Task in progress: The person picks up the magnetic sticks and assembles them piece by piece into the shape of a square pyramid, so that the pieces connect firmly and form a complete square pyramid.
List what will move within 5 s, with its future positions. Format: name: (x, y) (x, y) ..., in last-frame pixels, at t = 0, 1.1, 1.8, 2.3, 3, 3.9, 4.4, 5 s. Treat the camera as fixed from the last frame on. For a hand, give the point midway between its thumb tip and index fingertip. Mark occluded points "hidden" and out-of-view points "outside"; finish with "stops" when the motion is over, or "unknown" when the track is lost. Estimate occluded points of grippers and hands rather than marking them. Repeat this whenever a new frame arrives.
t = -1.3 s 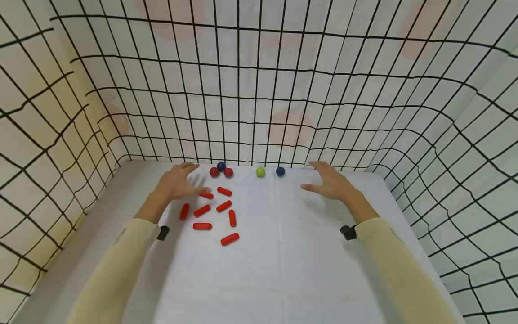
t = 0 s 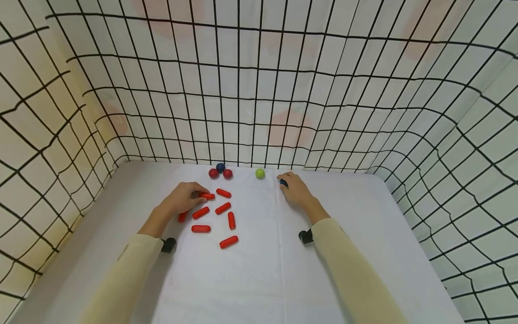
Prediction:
dark blue magnetic ball: (283, 183) (282, 197) (273, 207) (276, 208) stops
red magnetic stick: (208, 196) (241, 203) (261, 209) stops
left hand: (212, 197) (244, 205) (262, 209) (266, 210) (260, 207) (226, 173) (219, 174) (216, 171)
right hand: (282, 181) (284, 198) (275, 207) stops

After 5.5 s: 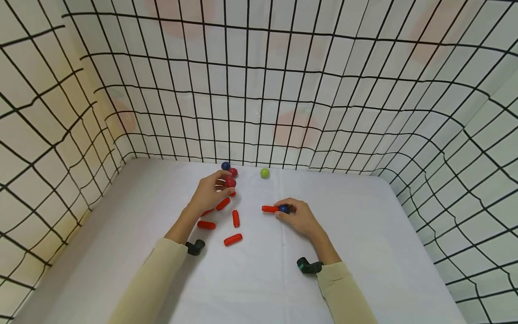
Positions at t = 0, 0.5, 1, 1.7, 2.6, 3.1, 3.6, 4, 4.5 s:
dark blue magnetic ball: (284, 209) (284, 209) (284, 209) (287, 213) (289, 232) (285, 232) stops
red magnetic stick: (270, 209) (271, 209) (271, 210) (270, 213) (285, 218) (282, 219) stops
red magnetic ball: (230, 182) (250, 204) (257, 208) (259, 208) (281, 206) stops
red magnetic stick: (232, 193) (232, 193) (232, 193) (232, 193) (232, 193) (230, 192) (229, 187) (241, 196) (256, 204)
left hand: (237, 183) (256, 205) (263, 209) (262, 208) (233, 186) (230, 189) (229, 188) (241, 196) (256, 204)

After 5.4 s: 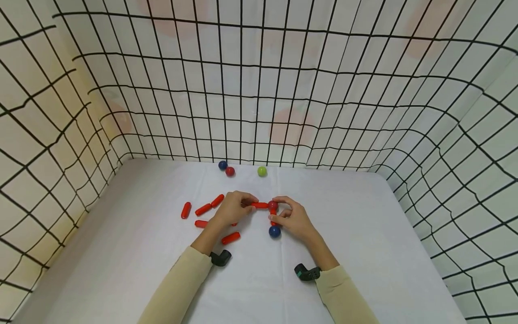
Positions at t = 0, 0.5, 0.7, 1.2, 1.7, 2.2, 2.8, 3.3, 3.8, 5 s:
red magnetic ball: (230, 171) (230, 171) (230, 171) (230, 171) (230, 171) (230, 172) (228, 174) (229, 178) (234, 189) (248, 204)
left hand: (260, 205) (260, 203) (260, 203) (257, 199) (238, 177) (237, 173) (236, 176) (235, 177) (240, 188) (253, 205)

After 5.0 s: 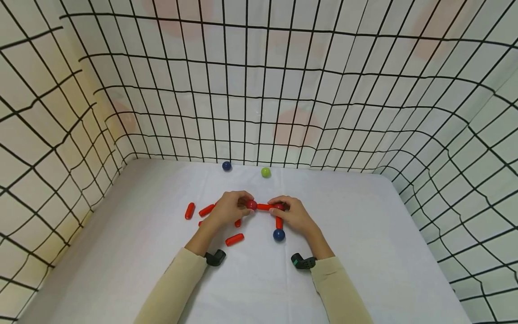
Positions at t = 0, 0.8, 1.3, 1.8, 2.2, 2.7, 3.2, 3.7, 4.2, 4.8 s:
dark blue magnetic ball: (278, 235) (280, 237) (276, 239) (272, 242) (270, 245) (270, 245) (257, 240) (249, 234) stops
red magnetic stick: (279, 222) (281, 224) (281, 227) (281, 232) (281, 235) (281, 235) (272, 236) (265, 234) stops
red magnetic ball: (280, 207) (282, 208) (285, 211) hidden hidden hidden (286, 232) (280, 234) stops
red magnetic stick: (265, 207) (267, 208) (271, 209) (276, 213) (278, 215) (280, 216) (279, 218) (279, 220) stops
red magnetic ball: (252, 205) (255, 206) (259, 205) (267, 205) (270, 207) (272, 207) stops
red magnetic stick: (221, 202) (221, 202) (221, 202) (221, 200) (222, 197) (228, 193) (245, 201) (258, 205) (263, 207) (263, 207)
left hand: (257, 206) (252, 199) (229, 192) (227, 202) (227, 197) (231, 194) (247, 202) (260, 205) stops

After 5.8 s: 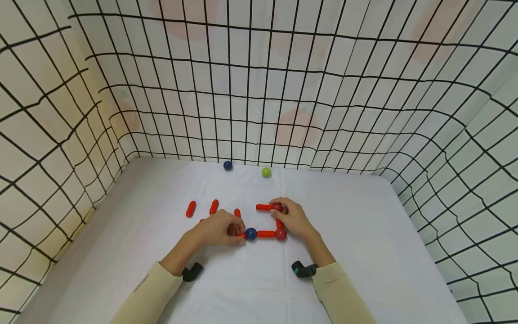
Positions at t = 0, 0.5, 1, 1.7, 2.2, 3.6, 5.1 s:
dark blue magnetic ball: (227, 166) (227, 166) (227, 166) (227, 166) (227, 166) (233, 184) (253, 205)
left hand: (248, 238) (248, 236) (242, 235) (236, 188) (236, 170) (240, 185) (259, 207)

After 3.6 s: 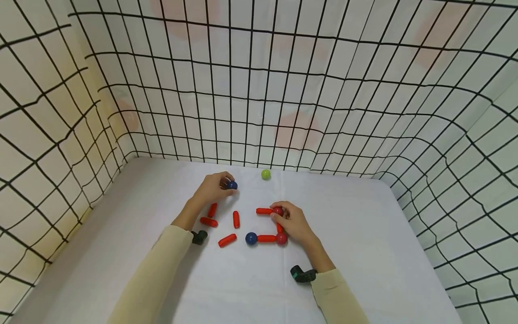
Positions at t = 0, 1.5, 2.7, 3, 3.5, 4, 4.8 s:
dark blue magnetic ball: (232, 185) (252, 208) stops
red magnetic stick: (236, 220) (236, 220) (237, 219) (236, 219) (244, 218) (250, 221) (252, 220)
left hand: (239, 187) (258, 209) (243, 216) (243, 215) (249, 215) (254, 217) (255, 214)

